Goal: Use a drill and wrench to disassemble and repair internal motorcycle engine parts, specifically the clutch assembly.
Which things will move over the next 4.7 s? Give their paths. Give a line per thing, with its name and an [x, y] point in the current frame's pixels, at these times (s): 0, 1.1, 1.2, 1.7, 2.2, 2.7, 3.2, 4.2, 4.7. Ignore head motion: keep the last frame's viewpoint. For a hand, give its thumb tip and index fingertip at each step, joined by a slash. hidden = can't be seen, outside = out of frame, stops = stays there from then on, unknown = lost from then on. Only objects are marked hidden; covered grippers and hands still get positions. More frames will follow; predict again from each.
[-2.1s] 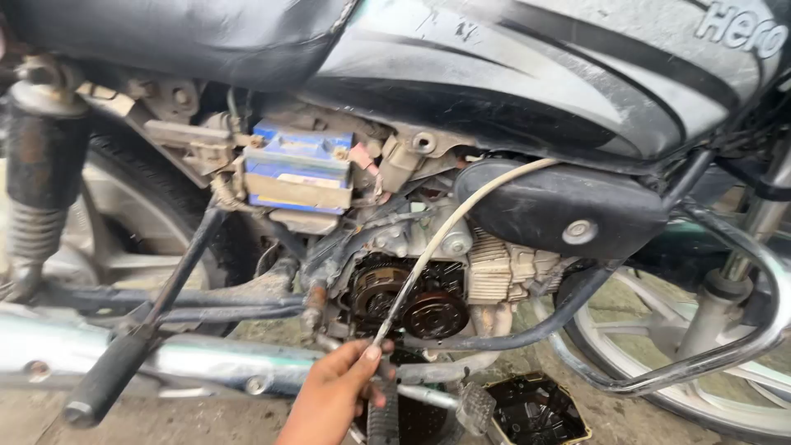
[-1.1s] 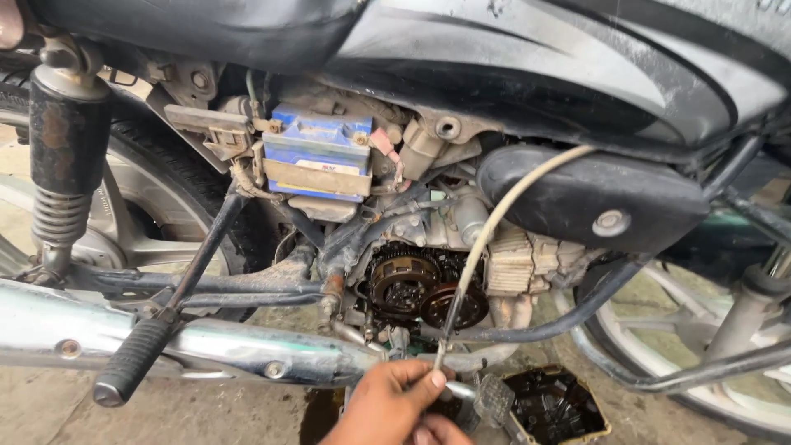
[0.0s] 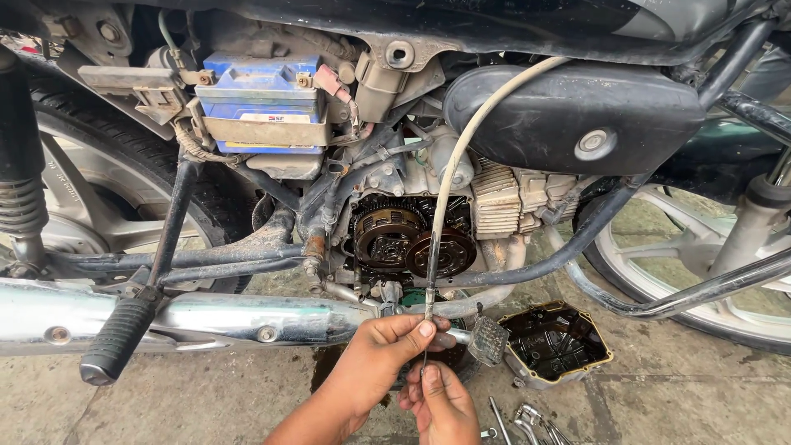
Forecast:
left hand: [430, 327]/[445, 330] [416, 311]/[439, 313] [416, 311]/[440, 315] [417, 310]/[442, 316] [419, 312]/[441, 316] [422, 312]/[445, 317] [425, 313]/[452, 322] [424, 313]/[448, 319] [423, 312]/[446, 319]
right hand: [433, 369]/[416, 372] [424, 369]/[404, 369] [424, 369]/[405, 368] [426, 374]/[406, 370] [430, 377]/[409, 376] [433, 368]/[412, 370] [437, 363]/[417, 363] [438, 376]/[419, 378] [437, 386]/[415, 386]

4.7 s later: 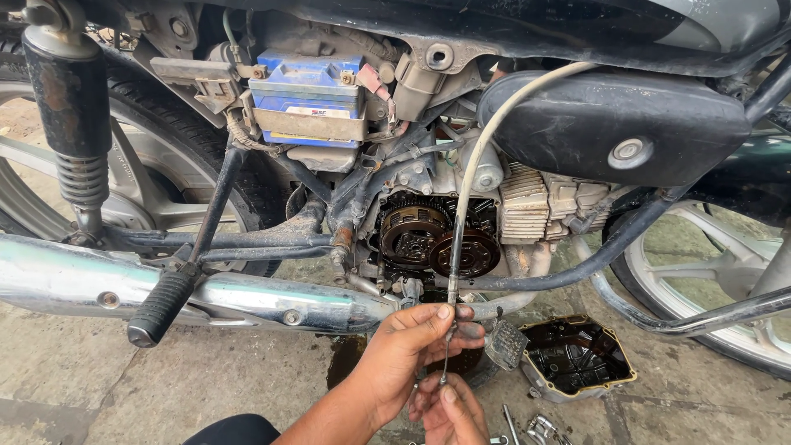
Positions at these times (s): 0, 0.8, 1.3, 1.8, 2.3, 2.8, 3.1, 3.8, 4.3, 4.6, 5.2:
beige clutch cable: [465, 192] [458, 196] [458, 194] [457, 192] [448, 190] [451, 190] [453, 189] [449, 187] stops
left hand: [446, 309]/[469, 319] [445, 305]/[469, 315] [446, 304]/[468, 313] [444, 302]/[465, 309] [439, 296]/[459, 301] [438, 294]/[460, 298] [440, 295]/[464, 301] [436, 293]/[458, 300] [434, 291]/[457, 296] stops
right hand: [453, 386]/[431, 385] [452, 361]/[435, 363] [455, 353]/[433, 351] [454, 360]/[433, 366] [454, 372]/[430, 365] [441, 366]/[427, 360] [445, 361]/[431, 352] [449, 352]/[433, 345] [445, 349]/[431, 345] [446, 353]/[431, 350] [442, 357]/[428, 356]

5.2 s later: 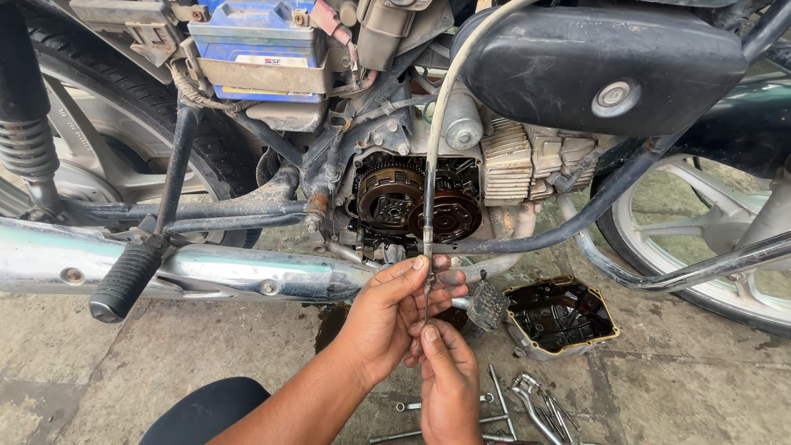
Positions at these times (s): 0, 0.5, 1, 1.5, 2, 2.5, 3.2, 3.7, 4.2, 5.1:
beige clutch cable: [433, 146] [428, 145] [436, 148] [433, 149] [434, 150] [436, 151] [497, 140] [497, 130] [505, 50] [488, 121]
left hand: [420, 260]/[444, 262] [412, 251]/[440, 255] [417, 255]/[445, 259] [416, 255]/[445, 261] [418, 256]/[447, 262] [424, 258]/[454, 264] [527, 188]/[569, 237] [482, 164]/[554, 214] [551, 187]/[634, 158] [541, 287]/[593, 257]
right hand: [432, 330]/[417, 329] [420, 342]/[413, 327] [422, 333]/[417, 322] [424, 332]/[419, 318] [427, 332]/[421, 316] [439, 324]/[434, 312] [590, 354]/[571, 358] [656, 335]/[664, 317] unknown

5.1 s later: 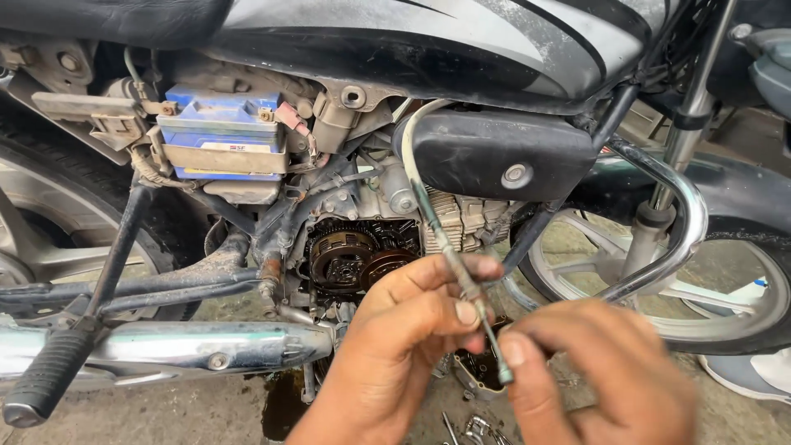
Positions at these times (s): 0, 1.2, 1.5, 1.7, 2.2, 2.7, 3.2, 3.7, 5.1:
beige clutch cable: [423, 201] [397, 215] [401, 215] [397, 221] [400, 222] [400, 223] [398, 225] [399, 220] [391, 216]
left hand: [462, 304]/[492, 283] [381, 311]/[389, 327] [381, 314]/[389, 328] [381, 315]/[391, 327] [384, 321]/[392, 331] [385, 318]/[387, 328] [389, 319]/[389, 326] [394, 318]/[394, 326] [386, 312]/[391, 318]
right hand: [516, 352]/[524, 329] [375, 362]/[364, 361] [379, 364]/[368, 364] [378, 374]/[368, 377] [385, 369]/[370, 357] [382, 377]/[364, 386] [380, 375]/[364, 395] [386, 374]/[368, 392] [373, 384]/[359, 385]

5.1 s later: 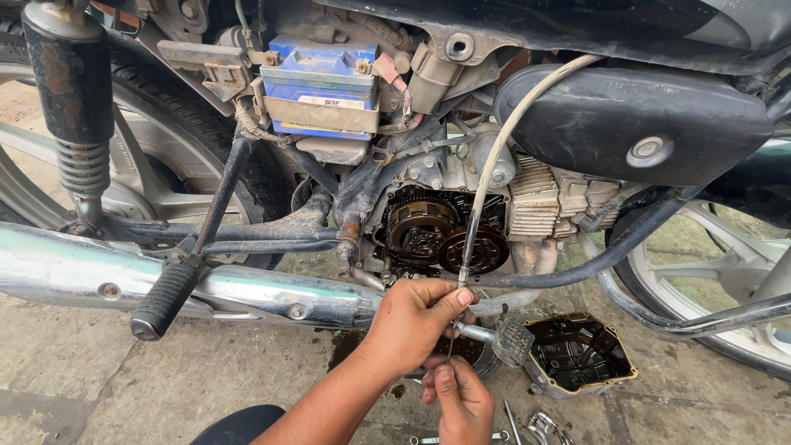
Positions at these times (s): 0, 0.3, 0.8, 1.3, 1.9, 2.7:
right hand: [443, 367]/[428, 365] [444, 364]/[428, 364] [446, 363]/[430, 362] [446, 361]/[431, 359] [449, 359]/[433, 357] [449, 353]/[435, 351]

